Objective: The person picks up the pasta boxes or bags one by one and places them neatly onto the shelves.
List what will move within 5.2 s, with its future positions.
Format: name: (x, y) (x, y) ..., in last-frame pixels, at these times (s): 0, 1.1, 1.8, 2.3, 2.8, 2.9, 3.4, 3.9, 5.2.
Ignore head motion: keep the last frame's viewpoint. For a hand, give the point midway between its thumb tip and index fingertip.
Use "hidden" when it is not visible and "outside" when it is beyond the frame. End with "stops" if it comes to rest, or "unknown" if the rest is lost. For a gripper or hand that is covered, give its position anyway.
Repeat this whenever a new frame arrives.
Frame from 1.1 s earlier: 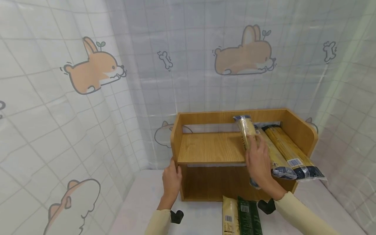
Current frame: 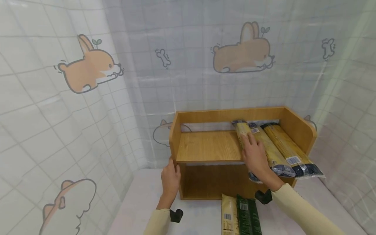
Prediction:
right hand: (238, 143) (235, 145) (234, 143) (227, 147) (220, 161) (219, 165) (218, 179) (228, 192) (237, 210)

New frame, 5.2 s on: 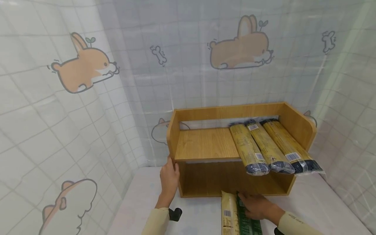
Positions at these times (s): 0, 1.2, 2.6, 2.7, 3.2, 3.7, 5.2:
green pasta bag: (250, 217) (249, 217) (242, 211) (240, 210) (237, 216) (235, 216) (234, 206)
right hand: (236, 207) (231, 204) (221, 199) (220, 202) (215, 213) (219, 215) (224, 211)

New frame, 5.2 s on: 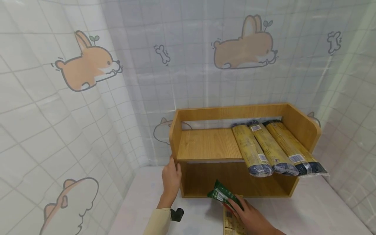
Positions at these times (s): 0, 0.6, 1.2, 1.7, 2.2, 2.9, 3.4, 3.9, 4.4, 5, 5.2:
green pasta bag: (236, 208) (234, 203) (232, 195) (231, 195) (228, 181) (220, 147) (230, 132) (230, 135) (232, 138) (231, 145) (232, 145)
right hand: (226, 212) (223, 204) (220, 196) (219, 195) (216, 178) (210, 145) (221, 123) (221, 122) (223, 123) (223, 128) (222, 129)

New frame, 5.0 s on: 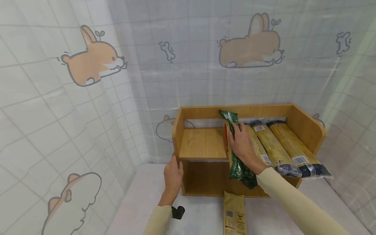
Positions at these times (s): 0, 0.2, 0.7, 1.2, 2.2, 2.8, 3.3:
right hand: (226, 127) (226, 128) (225, 131) (223, 131) (226, 137) (231, 148) (229, 158)

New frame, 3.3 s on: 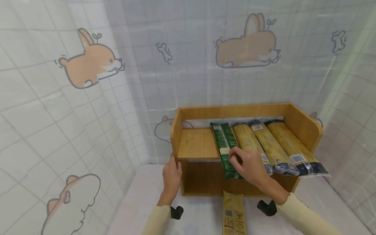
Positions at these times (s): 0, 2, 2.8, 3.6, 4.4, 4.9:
right hand: (226, 157) (213, 200) (219, 218) outside outside (225, 233)

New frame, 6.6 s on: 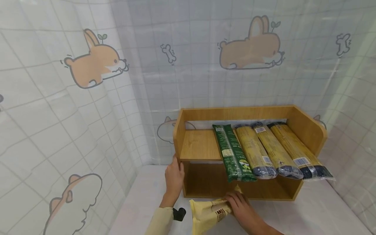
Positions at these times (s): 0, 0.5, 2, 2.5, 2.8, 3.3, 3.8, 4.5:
pale yellow pasta bag: (216, 210) (207, 199) (201, 164) (205, 152) (213, 144) stops
right hand: (221, 208) (217, 201) (196, 174) (200, 162) (207, 154) (208, 151) (207, 146) (210, 145)

